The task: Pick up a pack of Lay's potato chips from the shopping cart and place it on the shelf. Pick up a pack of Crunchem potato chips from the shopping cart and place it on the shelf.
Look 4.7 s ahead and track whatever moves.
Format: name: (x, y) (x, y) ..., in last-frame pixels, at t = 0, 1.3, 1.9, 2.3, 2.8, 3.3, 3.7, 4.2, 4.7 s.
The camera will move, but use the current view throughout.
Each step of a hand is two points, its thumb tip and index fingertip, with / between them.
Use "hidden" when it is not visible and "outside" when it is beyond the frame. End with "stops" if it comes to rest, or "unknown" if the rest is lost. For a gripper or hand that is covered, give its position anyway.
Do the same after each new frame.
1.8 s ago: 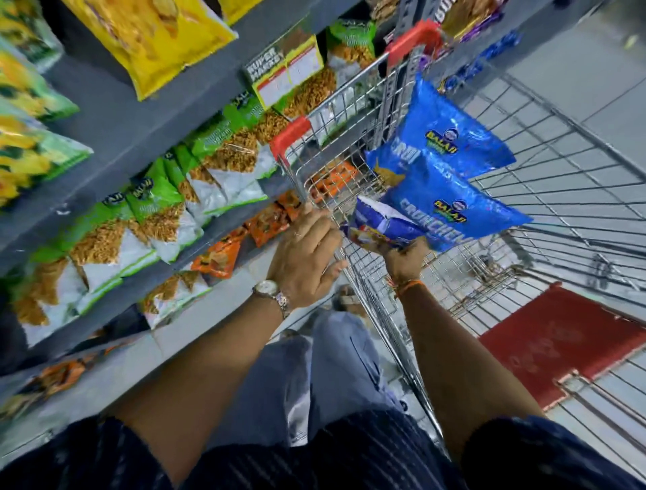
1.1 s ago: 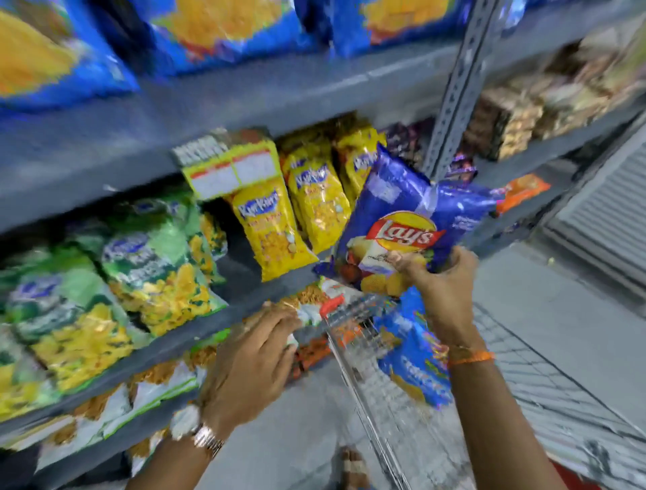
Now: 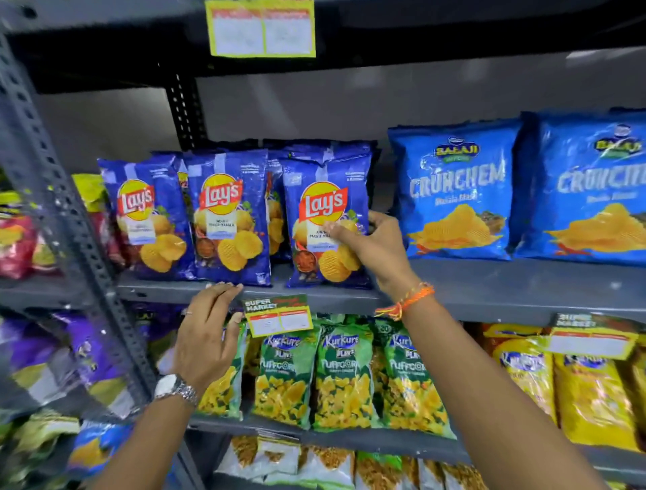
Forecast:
dark blue Lay's chips pack: (326, 217) hidden hidden hidden hidden hidden (298, 237) stops
blue Balaji Crunchem chips pack: outside outside outside outside outside outside outside (643, 209) outside
left hand: (236, 308)/(234, 286) outside/(618, 479) outside outside outside (574, 418)/(565, 402) (496, 313)/(485, 290) (487, 308)/(485, 287) (534, 350)/(532, 326)
right hand: (325, 227)/(336, 221) outside outside unknown

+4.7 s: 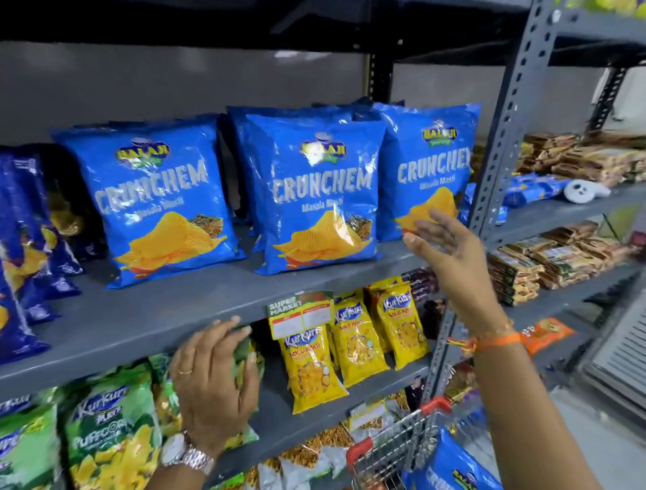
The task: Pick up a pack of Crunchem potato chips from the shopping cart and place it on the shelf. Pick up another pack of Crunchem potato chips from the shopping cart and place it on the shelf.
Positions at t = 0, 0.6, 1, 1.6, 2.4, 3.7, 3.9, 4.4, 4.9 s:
blue Balaji Crunchem chips pack: (452, 469) (452, 469) (471, 481) (466, 477) (439, 397) (158, 227) (159, 232) stops
left hand: (249, 351)/(245, 328) outside outside outside (313, 487)/(320, 455) (109, 379)/(98, 343) (126, 368)/(116, 343) (133, 358)/(118, 340) (133, 360)/(119, 340)
right hand: (409, 236)/(428, 209) outside outside outside (445, 433)/(463, 396) (186, 258)/(219, 208) (254, 230)/(290, 182) (335, 196)/(341, 182) (334, 190)/(337, 177)

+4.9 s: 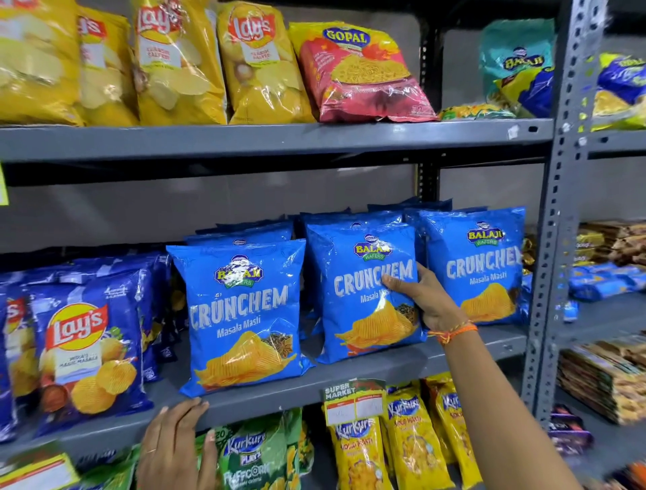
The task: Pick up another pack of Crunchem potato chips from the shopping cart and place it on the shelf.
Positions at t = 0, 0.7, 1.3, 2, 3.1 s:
dark blue Lay's chips pack: (86, 349) (86, 349) (86, 349) (86, 349) (67, 344)
left hand: (206, 427)/(197, 405) (192, 440)/(192, 404) (190, 443)/(190, 405) (67, 471)/(67, 430) outside
right hand: (384, 283)/(388, 270) (242, 353)/(298, 288) (233, 359)/(280, 283) (203, 327)/(236, 299) (55, 392)/(114, 348)

